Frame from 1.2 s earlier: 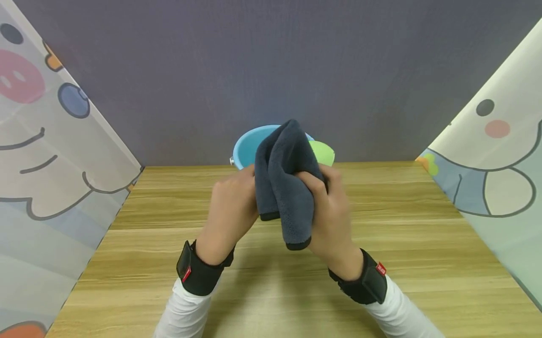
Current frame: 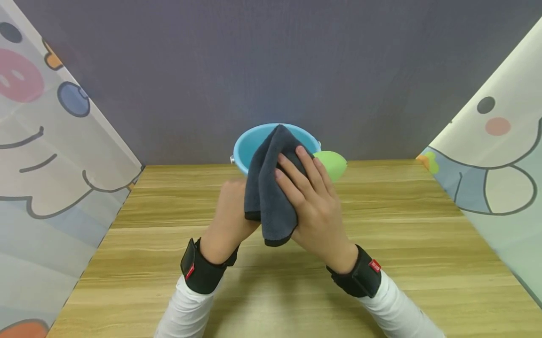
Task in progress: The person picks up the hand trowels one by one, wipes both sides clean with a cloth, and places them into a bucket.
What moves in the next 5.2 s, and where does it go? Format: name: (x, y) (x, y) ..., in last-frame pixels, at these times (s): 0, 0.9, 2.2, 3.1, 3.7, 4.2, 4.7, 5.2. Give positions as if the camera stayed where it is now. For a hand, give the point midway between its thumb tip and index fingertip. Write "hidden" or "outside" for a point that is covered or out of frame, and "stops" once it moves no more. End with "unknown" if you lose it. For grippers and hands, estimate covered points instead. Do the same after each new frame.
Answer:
light green hand trowel: (292, 176) (294, 174) (287, 171) (280, 173) (276, 175) stops
dark gray cloth: (278, 181) (283, 181) (287, 176) (296, 168) (305, 163) (315, 159) (321, 154) (326, 150)
left hand: (260, 198) (260, 196) (262, 186) (254, 183) (256, 178) stops
right hand: (272, 187) (284, 180) (289, 175) (300, 168) (307, 164) (313, 162) (319, 157) (324, 152)

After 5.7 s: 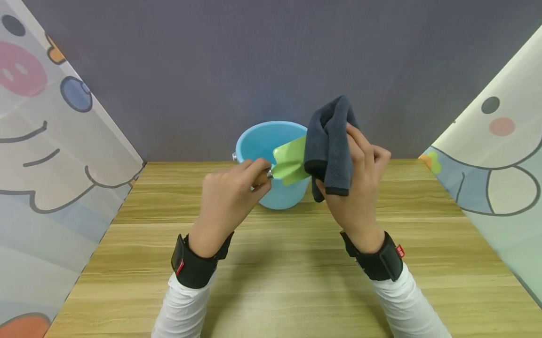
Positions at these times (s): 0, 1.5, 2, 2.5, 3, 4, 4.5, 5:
dark gray cloth: (329, 146) (288, 178) (289, 178) (291, 177) (293, 176) (296, 174) (298, 173) (302, 171)
right hand: (330, 150) (287, 179) (288, 179) (292, 176) (295, 175) (300, 174) (302, 172) (304, 170)

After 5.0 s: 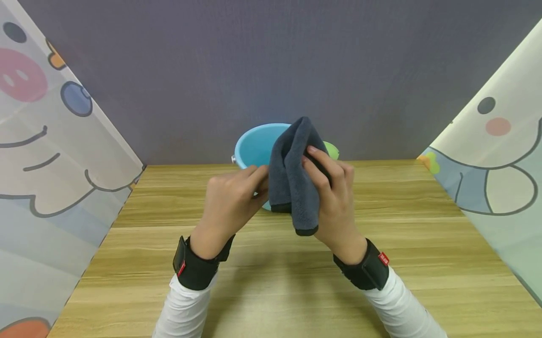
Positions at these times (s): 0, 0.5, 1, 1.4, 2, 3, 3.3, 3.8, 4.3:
light green hand trowel: (283, 170) (279, 173) (279, 174) (278, 173) (278, 173) (281, 172) (275, 167) (271, 149) (270, 167)
dark gray cloth: (299, 172) (304, 167) (314, 160) (323, 155) (334, 149) (353, 140) stops
left hand: (259, 183) (263, 177) (263, 176) (261, 176) (261, 176) (263, 177) (267, 172) (265, 155) (265, 159)
right hand: (301, 171) (305, 169) (312, 163) (318, 158) (331, 150) (356, 142) stops

